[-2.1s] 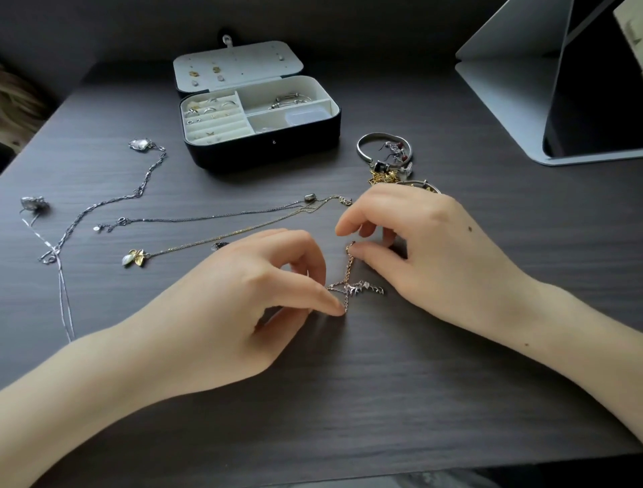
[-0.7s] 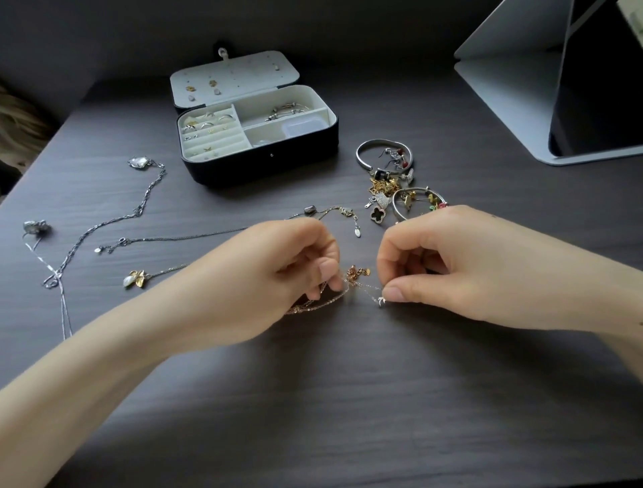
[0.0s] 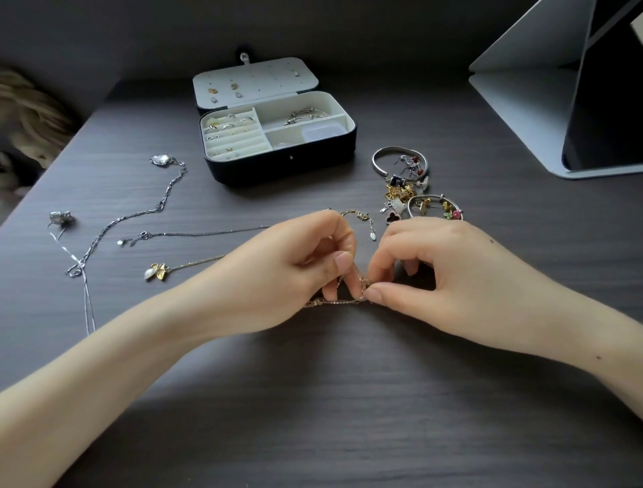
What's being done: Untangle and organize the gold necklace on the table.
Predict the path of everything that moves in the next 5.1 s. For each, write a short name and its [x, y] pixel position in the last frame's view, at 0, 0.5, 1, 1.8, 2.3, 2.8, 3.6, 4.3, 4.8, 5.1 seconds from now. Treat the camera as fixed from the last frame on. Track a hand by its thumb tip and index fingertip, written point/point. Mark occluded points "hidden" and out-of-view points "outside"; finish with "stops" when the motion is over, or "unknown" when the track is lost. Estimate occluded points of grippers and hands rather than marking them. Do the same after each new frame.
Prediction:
tangled gold and silver necklace chains: [360, 293] [371, 281] [375, 281] [371, 288] [377, 280] [376, 282] [372, 279] [373, 277] [367, 274] [365, 288]
left hand: [352, 258]/[349, 264] [358, 252]/[354, 256] [382, 290]/[379, 279] [370, 255]/[366, 286] [376, 263]/[367, 273] [371, 287]/[370, 287] [363, 315]/[369, 309] [368, 268]/[376, 284] [364, 261]/[358, 283] [358, 254]/[354, 280]
right hand: [364, 295]/[367, 295] [387, 280]/[388, 277] [392, 274]/[385, 274] [375, 285]/[370, 287] [382, 278]/[385, 289] [381, 277]/[376, 279] [385, 270]/[385, 276] [388, 261]/[384, 264] [377, 260]/[372, 263] [370, 260]/[369, 261]

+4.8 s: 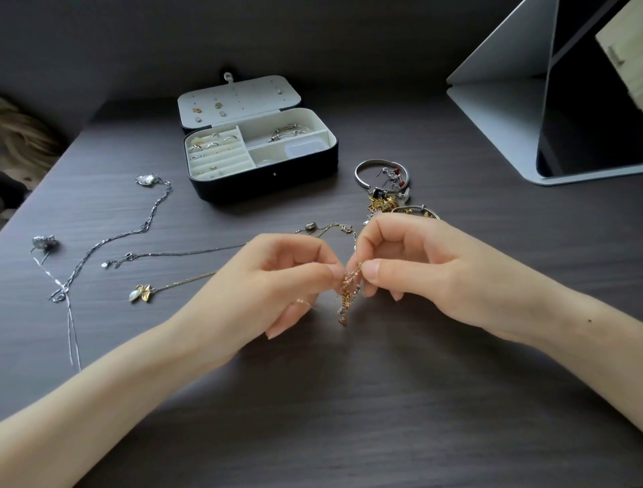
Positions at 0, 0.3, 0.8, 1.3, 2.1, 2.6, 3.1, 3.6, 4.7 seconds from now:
tangled gold and silver necklace chains: [349, 289] [347, 302] [339, 290] [346, 296] [366, 301] [365, 304] [365, 301] [356, 297] [355, 295]
left hand: [345, 276]/[340, 298] [339, 268]/[337, 295] [332, 233]/[324, 271] [335, 251]/[318, 281] [346, 252]/[341, 288] [349, 317]/[350, 298] [355, 281]/[348, 296] [354, 280]/[353, 289] [353, 287]/[353, 285]
right hand: [358, 274]/[354, 276] [351, 275]/[350, 275] [357, 293]/[342, 274] [336, 307]/[351, 303] [366, 312]/[360, 309] [366, 307]/[360, 308] [364, 300]/[356, 304] [354, 292]/[340, 293] [362, 260]/[341, 262]

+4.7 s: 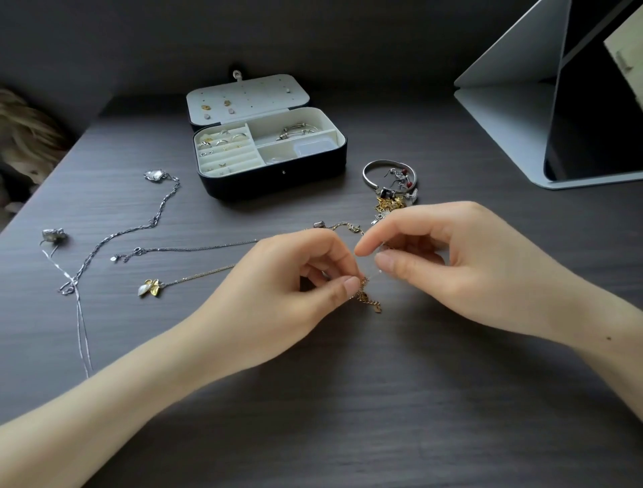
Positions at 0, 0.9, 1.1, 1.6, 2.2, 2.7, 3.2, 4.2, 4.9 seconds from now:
tangled gold and silver necklace chains: [365, 294] [355, 303] [355, 301] [356, 302] [371, 288] [368, 279] [375, 279] [365, 291] [360, 291]
left hand: [363, 285]/[362, 283] [363, 286]/[354, 263] [358, 289]/[354, 271] [362, 290]/[356, 263] [340, 276]/[366, 269] [344, 279]/[371, 287] [380, 293]/[371, 296] [357, 282]/[353, 284] [361, 276]/[364, 277]
right hand: [372, 258]/[352, 260] [350, 286]/[366, 289] [358, 288]/[365, 292] [357, 294]/[361, 300] [379, 279]/[381, 285] [380, 271]/[385, 267] [379, 270]/[384, 268] [368, 293]/[371, 295] [367, 289]/[371, 293]

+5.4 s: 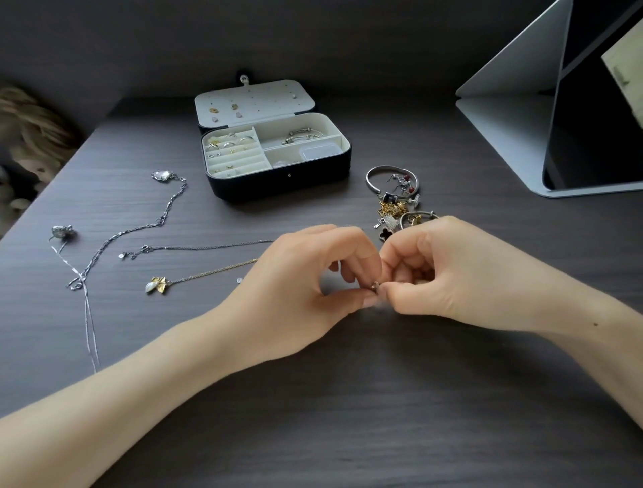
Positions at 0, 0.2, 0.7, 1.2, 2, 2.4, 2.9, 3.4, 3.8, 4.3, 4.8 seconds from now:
tangled gold and silver necklace chains: [375, 288] [373, 294] [370, 294] [368, 285] [350, 292] [360, 289] [360, 296] [360, 288] [362, 287] [360, 291] [372, 280]
left hand: [379, 296]/[377, 279] [369, 285]/[371, 274] [372, 269]/[381, 258] [362, 261]/[371, 246] [357, 258]/[357, 250] [365, 274]/[356, 263] [346, 295]/[351, 289] [346, 297]/[345, 298] [341, 296]/[342, 296] [345, 297]/[343, 300] [361, 282]/[334, 276]
right hand: [372, 296]/[378, 301] [376, 298]/[380, 304] [371, 297]/[379, 301] [381, 292]/[373, 270] [354, 278]/[377, 245] [367, 247]/[351, 250] [350, 272]/[339, 278] [355, 272]/[357, 278] [361, 268]/[343, 267] [352, 284]/[352, 283] [387, 228]/[390, 235]

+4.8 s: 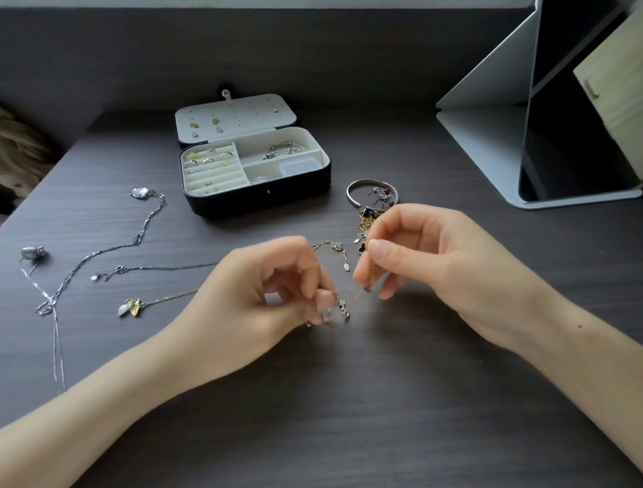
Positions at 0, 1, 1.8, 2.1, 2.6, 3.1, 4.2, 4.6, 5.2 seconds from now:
tangled gold and silver necklace chains: [348, 300] [311, 323] [321, 325] [319, 322] [328, 317] [313, 323] [343, 327] [346, 334] [344, 326]
left hand: [337, 302]/[308, 298] [319, 272]/[315, 260] [286, 274]/[344, 264] [287, 275]/[313, 269] [311, 303]/[297, 313] [297, 269]/[289, 279] [328, 312]/[327, 315] [327, 302]/[326, 315] [329, 307]/[334, 318]
right hand: [363, 246]/[366, 253] [356, 386]/[357, 384] [345, 294]/[343, 278] [331, 292]/[345, 287] [373, 260]/[378, 269] [367, 251]/[371, 265] [367, 247]/[366, 247] [330, 304]/[337, 313] [342, 301]/[336, 308]

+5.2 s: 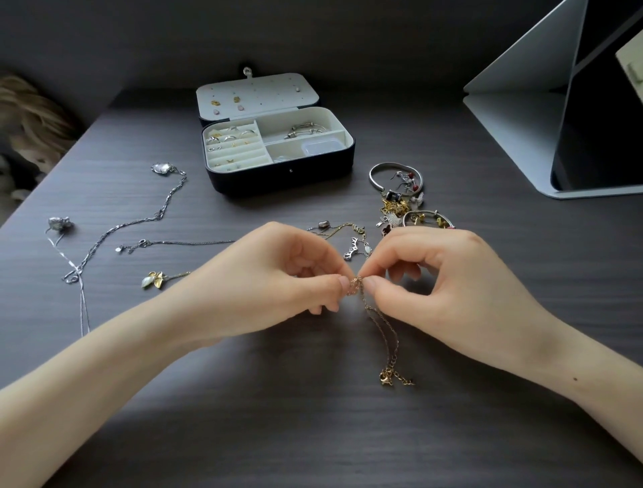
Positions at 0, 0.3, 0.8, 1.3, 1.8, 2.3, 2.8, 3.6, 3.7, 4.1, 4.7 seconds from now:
left hand: [353, 288]/[358, 299] [360, 288]/[358, 299] [359, 290]/[358, 301] [366, 297]/[360, 304] [349, 293]/[352, 293] [359, 278]/[359, 281] [361, 272]/[363, 281] [373, 281]/[366, 282] [373, 277]/[367, 278] [372, 275]/[370, 276] [361, 292]/[364, 293]
right hand: [366, 282]/[360, 289] [365, 275]/[363, 280] [371, 273]/[374, 278] [366, 275]/[370, 283] [367, 273]/[372, 288] [362, 269]/[367, 281] [358, 272]/[361, 287] [369, 278]/[372, 286] [367, 277]/[370, 288] [370, 277]/[374, 291] [364, 293]/[366, 310]

